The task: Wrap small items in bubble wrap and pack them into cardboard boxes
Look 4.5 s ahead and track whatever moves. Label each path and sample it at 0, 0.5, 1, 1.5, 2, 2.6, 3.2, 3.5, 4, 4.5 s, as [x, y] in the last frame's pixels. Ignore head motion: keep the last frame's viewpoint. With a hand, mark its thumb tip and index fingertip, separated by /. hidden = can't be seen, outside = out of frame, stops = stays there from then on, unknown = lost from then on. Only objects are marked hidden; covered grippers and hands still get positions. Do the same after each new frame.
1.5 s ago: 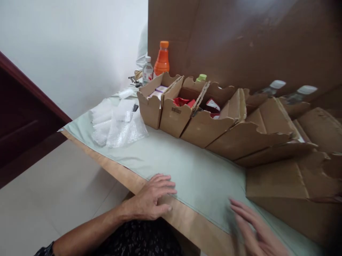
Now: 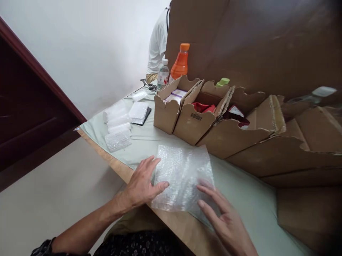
square bubble wrap sheet: [183, 176] [160, 192] [126, 90] [142, 116] stops
short bubble wrap strip: [118, 140] [118, 140] [118, 140] [118, 140] [121, 143] [182, 190] [214, 207] [206, 204] [204, 203] [202, 205]
left hand: [163, 180]/[158, 159] [153, 177]/[156, 179] [122, 95]/[122, 92] [114, 138]/[114, 139] [122, 139]/[122, 135] [176, 173]/[177, 175] [191, 172]/[190, 172] [180, 181]/[182, 161] [194, 211]/[203, 197] [181, 187]/[176, 179]
right hand: [200, 201]/[194, 188] [174, 209]/[169, 189] [188, 197]/[183, 191] [186, 197]/[182, 192] [188, 197]/[182, 193] [205, 207]/[211, 190] [248, 233]/[239, 226] [238, 229]/[243, 212] [212, 221]/[206, 202] [235, 216]/[232, 208]

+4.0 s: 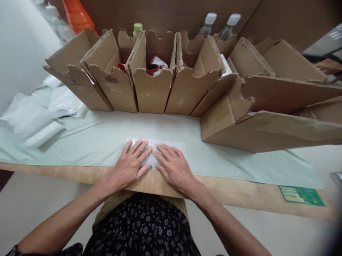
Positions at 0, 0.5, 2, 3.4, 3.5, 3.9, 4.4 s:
cardboard box with red packets: [267, 117] [267, 117] [267, 117] [267, 117] [267, 117] [284, 127] [276, 128]
short bubble wrap strip: [154, 154] [154, 156] [149, 154] [170, 167] [182, 171] outside outside
left hand: [149, 163]/[153, 149] [131, 153]/[127, 148] [150, 167]/[150, 153] [162, 165]/[154, 144] [173, 170]/[168, 147] [265, 133]/[278, 132] [256, 134]/[269, 139]
right hand: [161, 163]/[156, 152] [176, 149]/[174, 145] [164, 167]/[157, 164] [173, 176]/[170, 159] [186, 180]/[182, 164] outside [282, 120]/[286, 122]

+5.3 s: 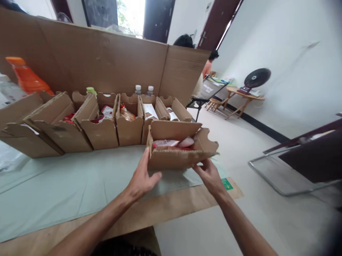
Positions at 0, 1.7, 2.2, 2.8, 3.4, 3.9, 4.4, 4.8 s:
cardboard box with red packets: [179, 148] [219, 173] [218, 148] [198, 123] [192, 121] stops
cardboard box with white carton: [174, 110] [174, 110] [174, 110] [174, 110] [174, 121] [211, 183] [177, 163] [141, 144]
right hand: [190, 163]/[192, 159] [217, 199]/[226, 187] [215, 159]/[244, 156] [186, 139]/[204, 129] [176, 129]/[175, 123] [250, 229]/[249, 214] [190, 191]/[195, 172] [158, 167]/[162, 156]

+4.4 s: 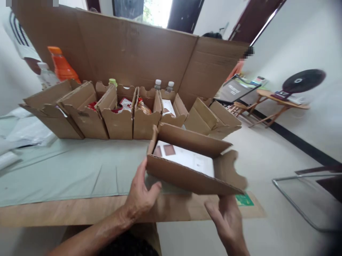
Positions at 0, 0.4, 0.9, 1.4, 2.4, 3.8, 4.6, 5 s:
cardboard box with white carton: [192, 164] [155, 139] [154, 134] [154, 134] [154, 134] [154, 134] [152, 136] [138, 134]
long bubble wrap strip: [7, 160] [7, 160] [7, 160] [31, 167] [125, 194] [123, 182] [128, 180] [128, 180]
left hand: [157, 179]/[148, 155] [127, 162]/[116, 142] [30, 171]/[33, 160] [21, 177]/[23, 172] [88, 189]/[83, 193] [69, 179]/[66, 176] unknown
right hand: [204, 196]/[211, 177] [171, 165]/[175, 154] unknown

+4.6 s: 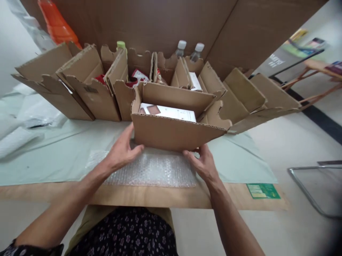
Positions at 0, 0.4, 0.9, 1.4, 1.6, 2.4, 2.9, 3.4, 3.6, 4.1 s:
cardboard box with white carton: [174, 121] [158, 118] [159, 114] stops
long bubble wrap strip: [147, 169] [147, 169] [141, 167] [136, 168] [134, 167] [103, 185] [100, 156] [96, 161] [99, 163] [102, 165]
right hand: [185, 150]/[190, 141] [174, 139]/[176, 132] [155, 177]/[150, 164] [189, 166]/[187, 158] [171, 159]/[171, 155] [119, 230]/[115, 217] [124, 177]/[125, 157] [120, 179]/[109, 180] [118, 178]/[110, 173] [113, 181]/[108, 179]

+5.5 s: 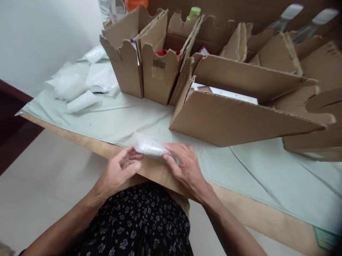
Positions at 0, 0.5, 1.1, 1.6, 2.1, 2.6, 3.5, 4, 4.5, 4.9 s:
cardboard box with white carton: [238, 108] [238, 108] [238, 108] [238, 108] [238, 108] [223, 154] [189, 146] [249, 169] outside outside
long bubble wrap strip: [150, 146] [161, 168] [317, 105] [274, 106] [279, 108] [279, 108] [279, 108] [279, 108] hidden hidden
left hand: [138, 158]/[137, 146] [160, 168]/[163, 162] [165, 154]/[168, 151] [166, 155]/[170, 154] [168, 143]/[162, 123] [167, 168]/[162, 146] [147, 164]/[134, 139] [192, 168]/[184, 141] [318, 178]/[306, 137] [317, 171]/[302, 142]
right hand: [163, 151]/[158, 145] [175, 180]/[177, 156] [337, 96]/outside [267, 103]/[269, 103] [304, 147]/[301, 131] [237, 175]/[249, 156] [213, 197]/[250, 171] unknown

